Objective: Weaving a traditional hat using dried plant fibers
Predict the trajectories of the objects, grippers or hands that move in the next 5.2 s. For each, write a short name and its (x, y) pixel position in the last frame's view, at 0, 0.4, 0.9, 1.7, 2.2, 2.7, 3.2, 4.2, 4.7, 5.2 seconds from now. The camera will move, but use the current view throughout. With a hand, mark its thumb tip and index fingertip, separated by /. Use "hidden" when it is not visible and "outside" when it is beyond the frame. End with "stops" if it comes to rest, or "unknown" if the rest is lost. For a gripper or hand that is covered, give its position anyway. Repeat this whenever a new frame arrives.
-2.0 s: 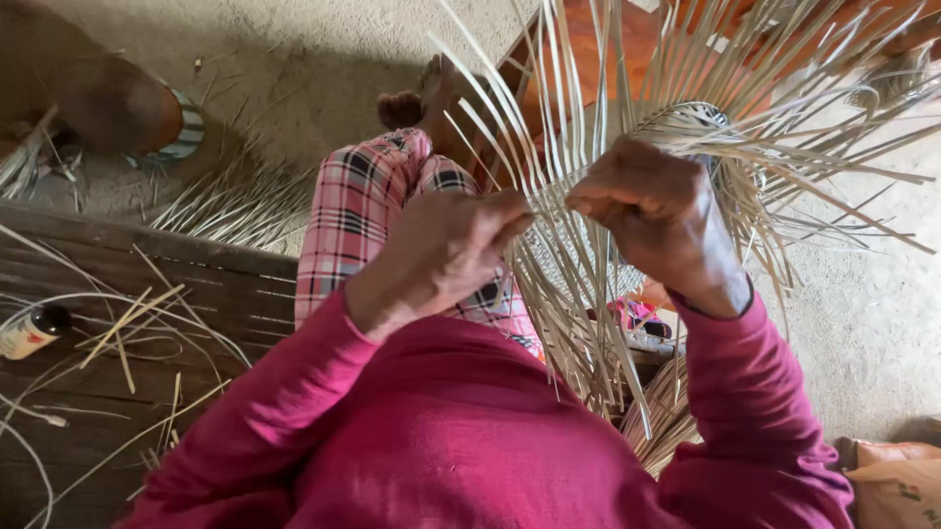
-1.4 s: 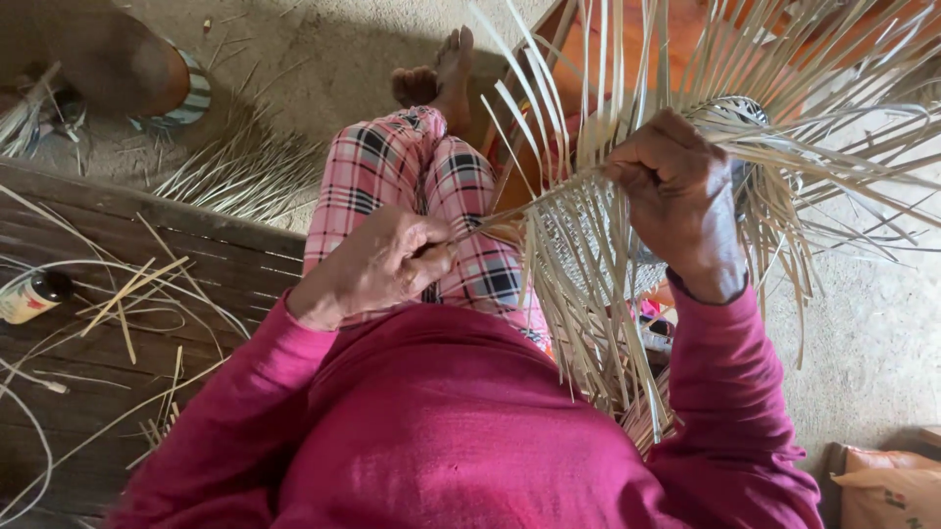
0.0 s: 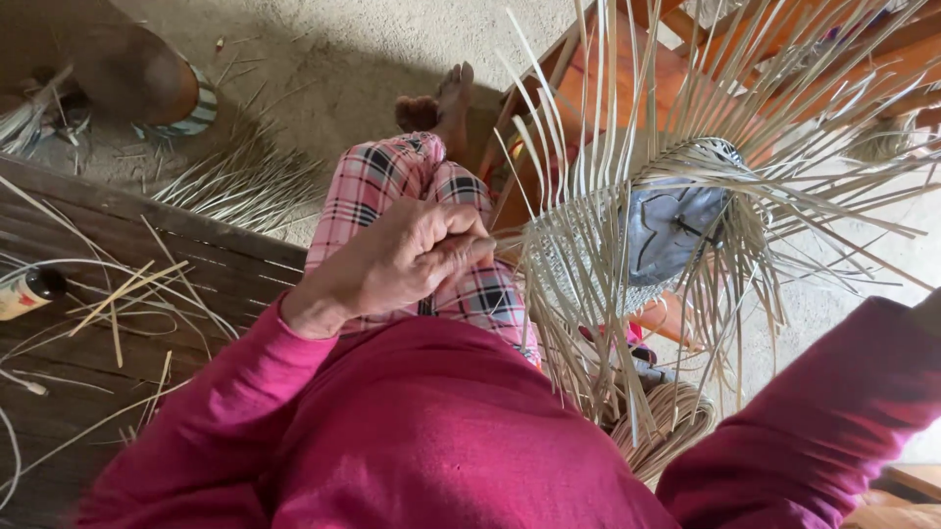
single dried fiber strand: (503, 247) (572, 227) (561, 201) hidden hidden hidden hidden hidden hidden hidden
left hand: (490, 248)/(483, 272) (550, 236)/(557, 232) (540, 215)/(501, 243) (534, 219)/(515, 239) (519, 226)/(508, 243) (521, 225)/(510, 241) (531, 222)/(541, 235) (538, 206)/(537, 224) (517, 187)/(527, 192) (533, 208)/(525, 235)

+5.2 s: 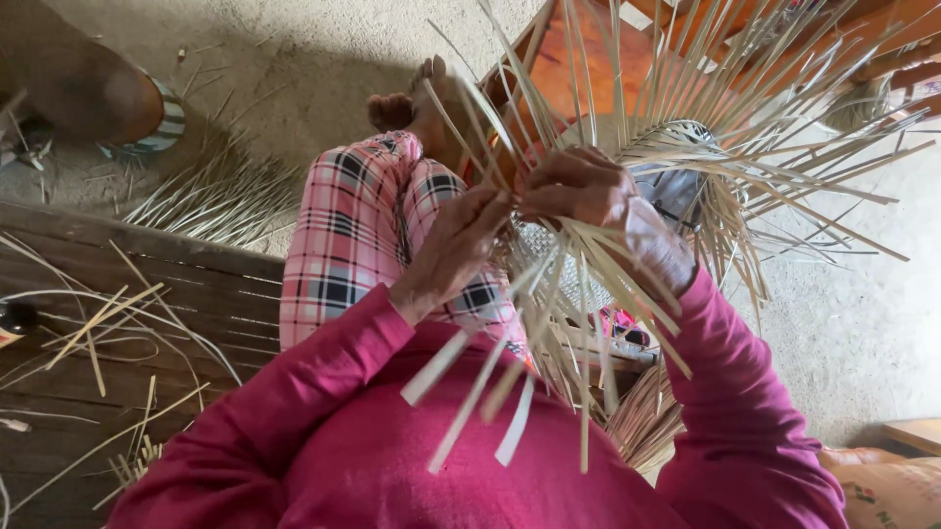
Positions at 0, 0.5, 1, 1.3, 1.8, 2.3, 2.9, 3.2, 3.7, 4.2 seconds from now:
left hand: (512, 208)/(507, 235) (513, 207)/(516, 229) (515, 204)/(510, 223) (530, 203)/(522, 220) (545, 192)/(524, 224) (535, 186)/(540, 221) (547, 179)/(546, 205) (552, 186)/(547, 206) (559, 167)/(567, 162) (554, 175)/(567, 163)
right hand: (514, 219)/(522, 207) (517, 224)/(521, 207) (528, 184)/(528, 186) (555, 226)/(533, 198) (533, 215)/(538, 202) (552, 209)/(554, 193) (564, 201)/(559, 185) (568, 192)/(558, 174) (561, 185)/(573, 190) (561, 161)/(572, 156)

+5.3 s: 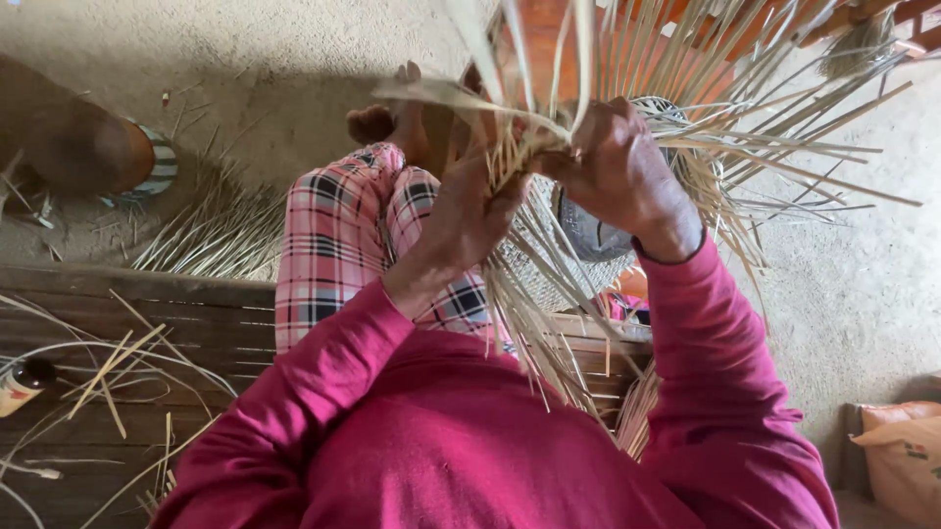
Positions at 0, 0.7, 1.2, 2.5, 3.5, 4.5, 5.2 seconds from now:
left hand: (524, 178)/(531, 172) (528, 175)/(531, 161) (554, 159)/(548, 175) (551, 153)/(539, 167) (561, 159)/(536, 179) (559, 147)/(521, 166) (541, 174)/(540, 156)
right hand: (534, 158)/(552, 157) (529, 161)/(552, 162) (540, 137)/(543, 142) (555, 138)/(553, 127) (540, 131)/(572, 131) (568, 187)/(573, 192) (607, 342)/(605, 334)

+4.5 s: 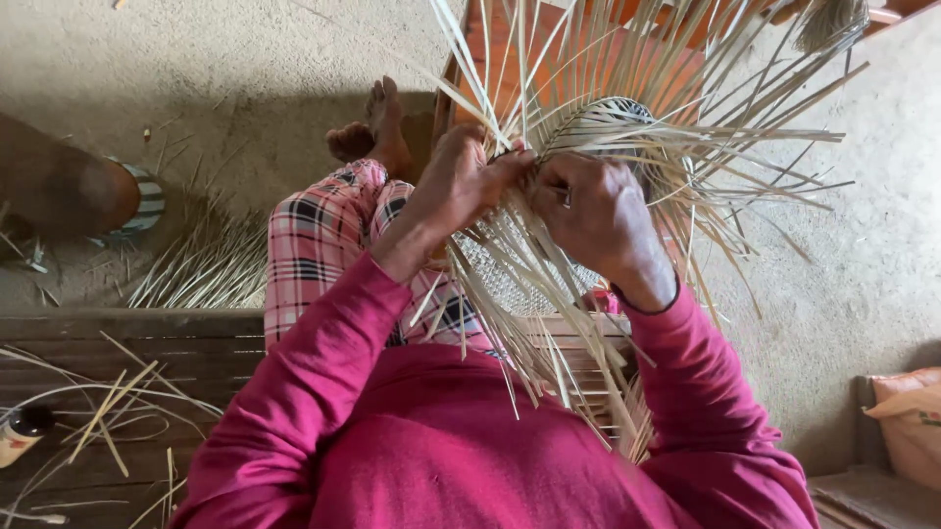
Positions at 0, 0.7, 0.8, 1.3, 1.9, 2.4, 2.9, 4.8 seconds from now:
partly woven straw hat: (556, 206) (553, 210) (558, 211) (560, 211) (588, 206) (568, 208) stops
single dried fiber strand: hidden hidden hidden hidden (703, 386) (775, 399) (717, 131) (542, 172)
left hand: (529, 151)/(494, 173) (517, 178)/(514, 161) (515, 172)/(517, 159) (509, 173)/(517, 155) (502, 159)/(460, 186) (258, 88)/(261, 139) (725, 190)/(721, 143) (380, 270)/(377, 285)
right hand: (540, 190)/(546, 196) (593, 342)/(590, 334) (615, 360)/(606, 346) (596, 380)/(594, 385) (706, 378)/(709, 387) (798, 384)/(795, 375) (744, 148)/(716, 137) unknown

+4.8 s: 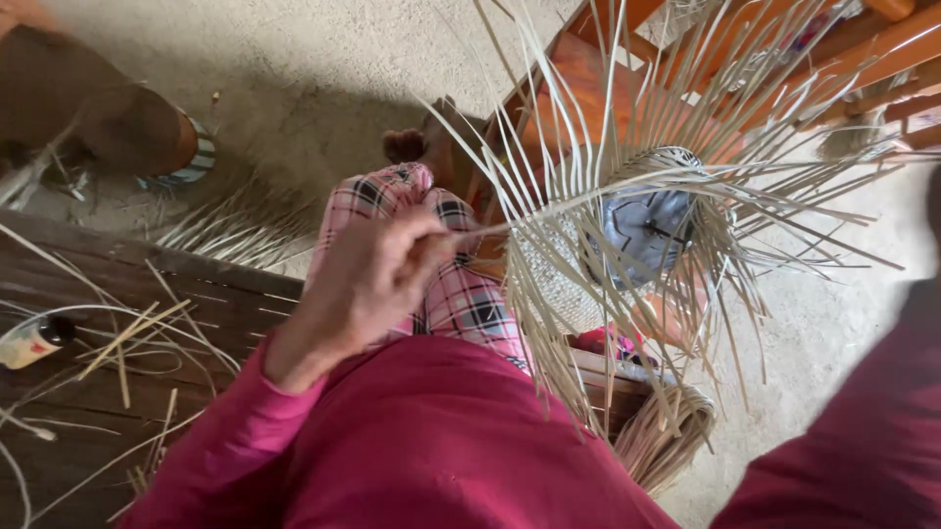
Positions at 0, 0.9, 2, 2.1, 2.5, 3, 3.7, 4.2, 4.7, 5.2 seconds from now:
single dried fiber strand: (617, 187) (541, 212) hidden hidden hidden hidden hidden hidden hidden hidden
left hand: (452, 243)/(443, 258) (522, 235)/(521, 226) (506, 237)/(507, 245) (503, 235)/(505, 245) (513, 223)/(505, 226) (511, 227)/(513, 238) (534, 226)/(537, 226) (532, 211)/(533, 233) (532, 218)/(537, 237) (533, 209)/(522, 236)

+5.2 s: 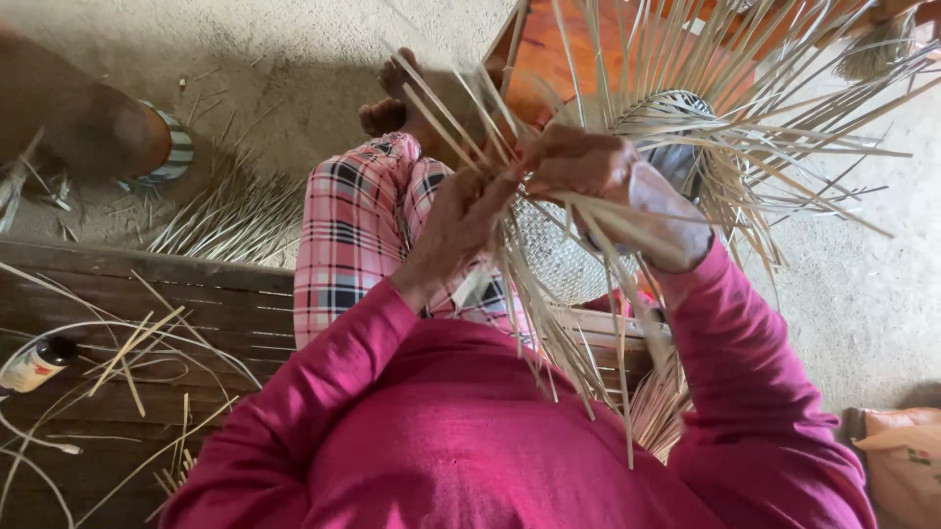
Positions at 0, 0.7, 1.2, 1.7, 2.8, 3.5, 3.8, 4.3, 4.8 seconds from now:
left hand: (519, 182)/(510, 213) (530, 176)/(518, 203) (540, 167)/(516, 197) (547, 157)/(526, 191) (551, 161)/(533, 184) (559, 156)/(543, 174) (559, 150)/(552, 166) (563, 148)/(537, 174) (559, 157)/(526, 173)
right hand: (519, 194)/(525, 184) (542, 161)/(536, 169) (554, 162)/(551, 180) (557, 161)/(553, 162) (564, 141)/(569, 151) (559, 125)/(581, 132) (566, 142)/(582, 151) (577, 198)/(577, 196) (624, 322)/(615, 321)

